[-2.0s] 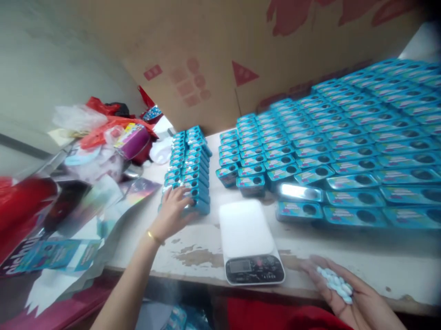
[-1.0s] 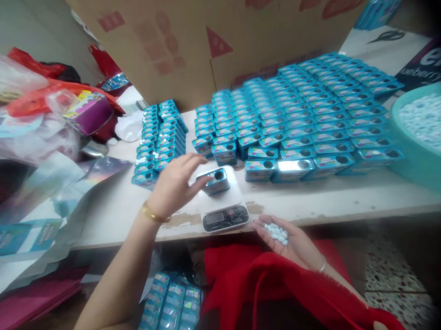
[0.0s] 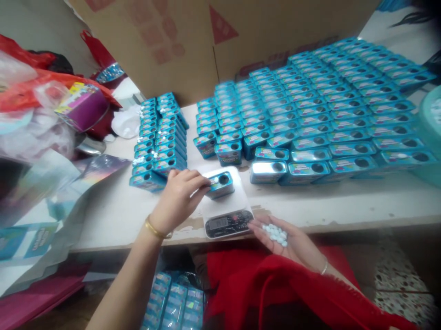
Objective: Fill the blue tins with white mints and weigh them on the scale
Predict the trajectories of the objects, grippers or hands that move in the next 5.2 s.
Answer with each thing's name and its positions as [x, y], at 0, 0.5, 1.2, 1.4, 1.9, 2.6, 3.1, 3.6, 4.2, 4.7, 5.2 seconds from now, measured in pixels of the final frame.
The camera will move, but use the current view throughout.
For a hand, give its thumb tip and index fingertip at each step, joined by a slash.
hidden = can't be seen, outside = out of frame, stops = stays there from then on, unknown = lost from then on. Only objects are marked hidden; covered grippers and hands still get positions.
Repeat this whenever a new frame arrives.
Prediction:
handful of white mints: [275, 235] [257, 210] [256, 207] [256, 206] [268, 213] [269, 211] [280, 223] [276, 232] [273, 224] [276, 225] [298, 254]
left hand: [210, 187]/[211, 188] [237, 197]/[241, 189] [243, 195]/[247, 195] [228, 179]/[230, 178] [259, 207]/[265, 204] [226, 180]/[229, 177] [205, 183]/[210, 177] [263, 227]/[271, 220] [257, 213]/[265, 211] [263, 214]/[269, 206] [298, 245]/[292, 241]
right hand: [267, 219]/[258, 217] [253, 196]/[243, 192] [252, 192]/[245, 185] [252, 190]/[243, 184] [261, 191]/[255, 185] [265, 195]/[253, 188] [275, 208]/[264, 201] [268, 211]/[257, 204] [268, 204]/[257, 197] [272, 205]/[258, 198] [281, 226]/[275, 223]

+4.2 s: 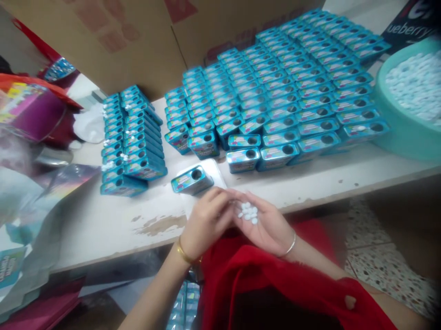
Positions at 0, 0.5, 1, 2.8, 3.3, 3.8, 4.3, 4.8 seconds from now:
blue mint tin: [192, 181] [192, 181] [192, 181] [131, 70] [169, 93] hidden hidden hidden
blue mint tin: [143, 169] [143, 169] [143, 169] [143, 169] [143, 169] [136, 167] [188, 182] [191, 181]
handful of white mints: [248, 213] [252, 213] [273, 237] hidden hidden [266, 217] [255, 229] [261, 231]
left hand: [230, 205]/[237, 202] [235, 205]/[241, 197] [274, 228]/[270, 225] [132, 70]/[120, 53] [169, 81]/[168, 82] [144, 175]/[142, 170] [185, 186]/[180, 183] [253, 235]/[251, 228]
right hand: [243, 193]/[231, 189] [248, 194]/[233, 189] [258, 212]/[251, 211] unknown

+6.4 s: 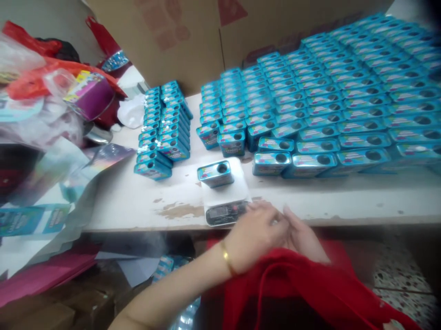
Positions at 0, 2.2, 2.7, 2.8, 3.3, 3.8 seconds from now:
white mint: hidden hidden hidden hidden [268, 141] [217, 161]
left hand: [280, 228]/[279, 222] [182, 193]/[183, 195] [191, 195]/[193, 197] [192, 196]/[195, 198] stops

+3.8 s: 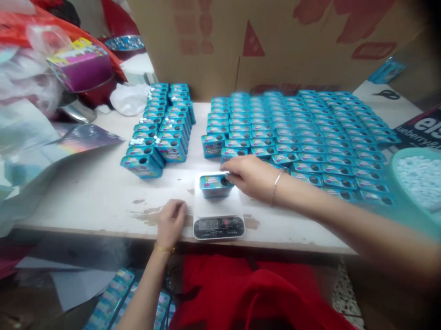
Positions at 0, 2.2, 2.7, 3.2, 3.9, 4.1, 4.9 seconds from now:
blue mint tin: [215, 186] [202, 74] [216, 96] hidden hidden hidden hidden
blue mint tin: [171, 149] [171, 149] [170, 147] [169, 145] [219, 187] [217, 186] [216, 185]
left hand: [185, 205]/[186, 208] [207, 74]/[205, 61] [224, 87]/[221, 87] [175, 151]/[173, 147] [231, 192]/[225, 187] [225, 184]/[221, 173] [201, 192]/[201, 180]

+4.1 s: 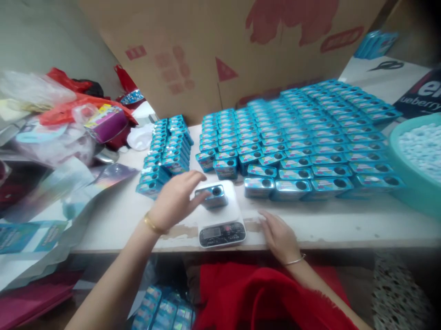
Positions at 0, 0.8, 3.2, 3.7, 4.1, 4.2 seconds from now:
small pinch of white mints: hidden hidden [434, 152] [219, 188] stops
left hand: [210, 194]/[207, 185] [193, 204]/[192, 194] [201, 217]/[201, 217] [196, 219]/[198, 221] stops
right hand: [262, 222]/[259, 213] [261, 219]/[258, 209] [412, 141]/[403, 140] [219, 191]/[215, 191] [215, 193]/[210, 186] [215, 192]/[210, 185]

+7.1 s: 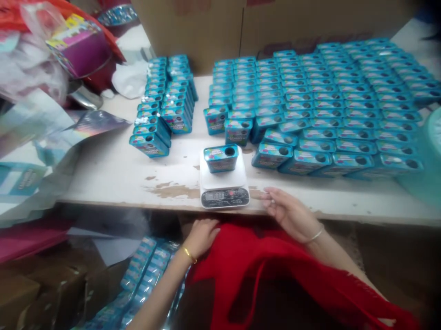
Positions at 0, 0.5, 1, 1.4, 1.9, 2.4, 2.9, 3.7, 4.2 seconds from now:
small pinch of white mints: [270, 201] [274, 204] [278, 187] [259, 147] hidden hidden hidden hidden hidden
left hand: [218, 229]/[221, 226] [216, 227]/[216, 223] [219, 233]/[221, 233] [218, 231]/[219, 229] [215, 229]/[217, 230] [217, 228]/[217, 229] [215, 228]/[219, 222] [225, 163]/[226, 141] [200, 142]/[201, 130]
right hand: [270, 194]/[267, 191] [274, 199]/[273, 194] [276, 179]/[273, 178] [259, 140]/[256, 137] [231, 137]/[222, 134] [227, 146]/[215, 127] [272, 179]/[266, 177] [262, 191]/[257, 185] [261, 191]/[258, 184]

